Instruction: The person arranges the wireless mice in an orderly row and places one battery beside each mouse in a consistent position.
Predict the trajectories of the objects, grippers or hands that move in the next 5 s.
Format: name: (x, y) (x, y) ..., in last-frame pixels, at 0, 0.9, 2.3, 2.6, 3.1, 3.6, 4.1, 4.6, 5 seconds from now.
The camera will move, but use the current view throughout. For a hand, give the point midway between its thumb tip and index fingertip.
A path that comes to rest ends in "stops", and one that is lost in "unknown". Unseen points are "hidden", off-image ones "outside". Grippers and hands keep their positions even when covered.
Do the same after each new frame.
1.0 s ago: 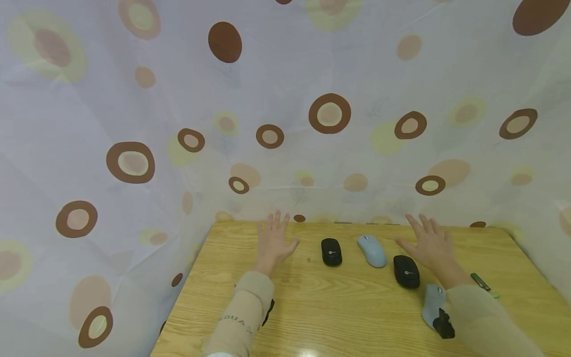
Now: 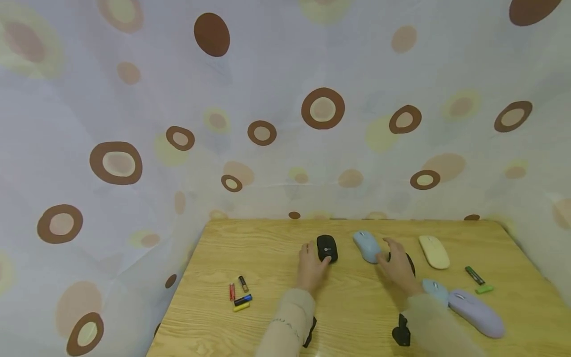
small black mouse: (327, 249) (327, 247) (319, 246) (299, 245) (276, 254) (275, 258) stops
small light blue mouse: (368, 247) (367, 246) (364, 248) (364, 248) (365, 248) (364, 248) (365, 248) (345, 253) (334, 259)
left hand: (326, 246) (336, 244) (330, 246) (311, 245) (288, 252) (287, 256) stops
right hand: (383, 243) (370, 246) (368, 249) (368, 249) (368, 249) (368, 248) (368, 248) (347, 251) (336, 256)

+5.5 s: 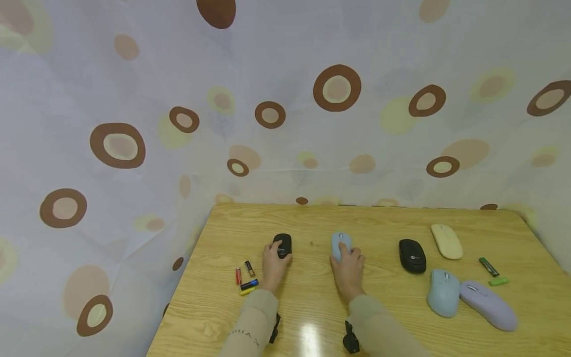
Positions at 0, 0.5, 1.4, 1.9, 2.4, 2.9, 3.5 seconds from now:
right hand: (340, 247) (347, 242) (409, 249) (402, 248) (404, 247) (429, 262) (440, 277)

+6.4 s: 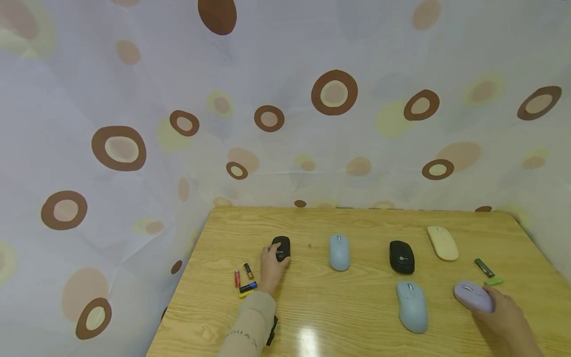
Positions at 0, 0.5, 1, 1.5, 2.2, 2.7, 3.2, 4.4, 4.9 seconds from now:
lavender mouse: (479, 300) (444, 279) (381, 280) (351, 288) (342, 293) stops
right hand: (476, 294) (443, 272) (384, 275) (357, 280) (344, 285) (347, 280) (397, 250) (436, 242) (438, 252)

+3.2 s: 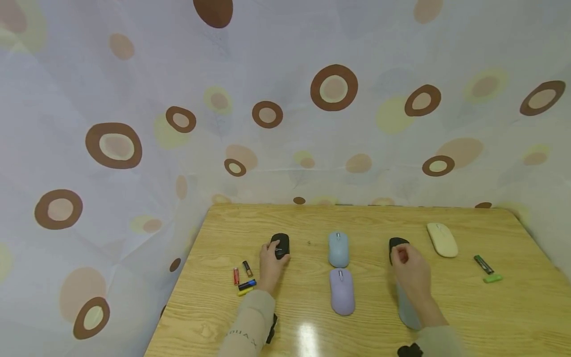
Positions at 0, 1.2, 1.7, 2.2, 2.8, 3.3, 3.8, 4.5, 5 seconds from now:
cream mouse: (443, 239) (442, 239) (443, 246) (444, 252) (445, 264) (441, 260) (366, 269) (310, 296) (307, 299)
right hand: (396, 247) (436, 239) (437, 249) (442, 252) (445, 261) (440, 257) (369, 266) (318, 294) (313, 296)

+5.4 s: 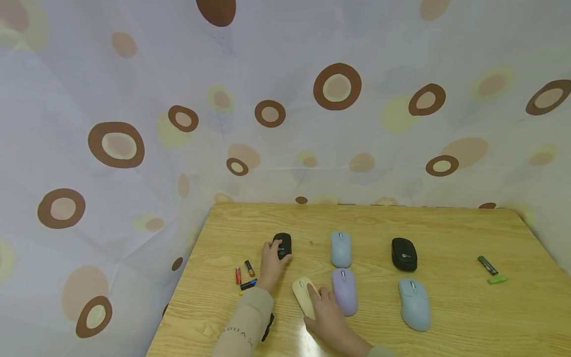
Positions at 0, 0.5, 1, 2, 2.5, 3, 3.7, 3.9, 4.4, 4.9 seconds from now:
cream mouse: (308, 298) (309, 299) (309, 299) (309, 299) (309, 298) (309, 297) (293, 288) (286, 285) (279, 282) (277, 281)
left hand: (294, 244) (294, 244) (294, 244) (293, 247) (314, 286) (315, 288) (299, 281) (293, 279) (285, 277) (283, 275)
right hand: (313, 297) (324, 283) (405, 272) (411, 288) stops

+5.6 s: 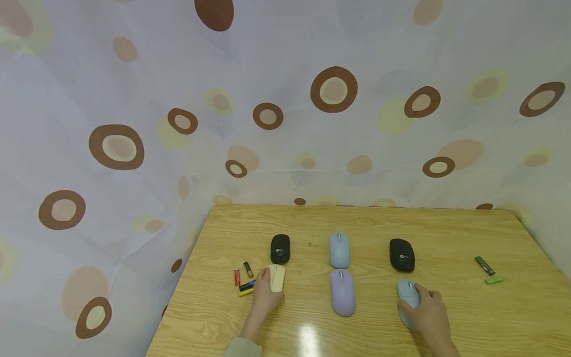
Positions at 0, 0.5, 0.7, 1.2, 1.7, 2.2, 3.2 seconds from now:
black and green battery: (484, 266) (484, 266) (484, 266) (484, 266) (482, 263) (469, 265) (418, 254)
right hand: (409, 288) (415, 279) (441, 265) (485, 259) (475, 261) (470, 262) (421, 251)

